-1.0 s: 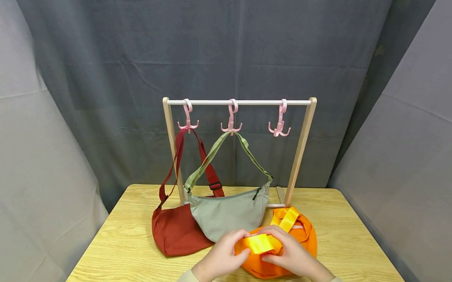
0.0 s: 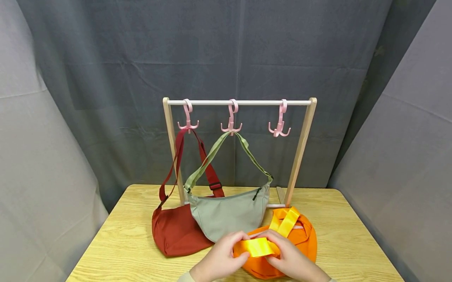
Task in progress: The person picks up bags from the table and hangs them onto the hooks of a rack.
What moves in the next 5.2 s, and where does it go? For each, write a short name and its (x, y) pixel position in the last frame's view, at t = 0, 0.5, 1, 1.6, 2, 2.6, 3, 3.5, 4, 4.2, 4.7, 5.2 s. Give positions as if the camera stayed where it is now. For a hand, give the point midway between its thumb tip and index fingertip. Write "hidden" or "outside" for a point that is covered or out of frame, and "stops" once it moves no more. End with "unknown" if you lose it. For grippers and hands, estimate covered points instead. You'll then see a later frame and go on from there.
orange shoulder bag: (278, 249) (277, 249) (276, 250) (273, 251) (273, 252) (273, 252) (273, 253) (273, 252) (273, 252) stops
left hand: (257, 246) (256, 247) (253, 240) (247, 236) (244, 236) (247, 237) (253, 238) (254, 238) (254, 236) (252, 233) (248, 228) (245, 224)
right hand: (265, 244) (270, 242) (273, 238) (278, 234) (277, 233) (273, 232) (269, 234) (268, 235) (270, 231) (272, 227) (274, 221) (276, 215)

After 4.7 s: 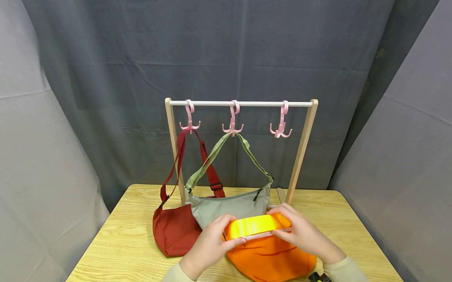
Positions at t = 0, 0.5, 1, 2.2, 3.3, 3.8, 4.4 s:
orange shoulder bag: (271, 254) (270, 254) (267, 255) (263, 257) (261, 254) (262, 252) (258, 248)
left hand: (248, 228) (246, 224) (243, 220) (245, 206) (245, 182) (244, 171) (241, 163)
right hand: (275, 222) (277, 216) (280, 210) (282, 192) (285, 174) (287, 168) (290, 164)

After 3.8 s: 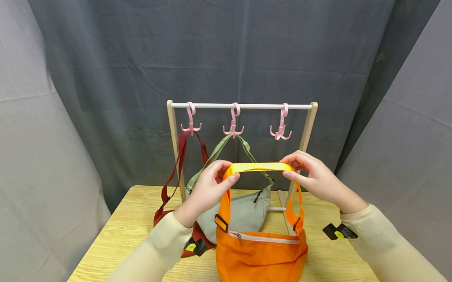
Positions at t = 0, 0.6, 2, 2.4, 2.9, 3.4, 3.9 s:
orange shoulder bag: (261, 252) (258, 249) (254, 236) (257, 239) (258, 236) (261, 237) (259, 232)
left hand: (244, 172) (241, 164) (243, 152) (246, 151) (251, 150) (253, 147) (255, 146)
right hand: (286, 169) (289, 165) (297, 151) (297, 149) (296, 147) (296, 144) (294, 141)

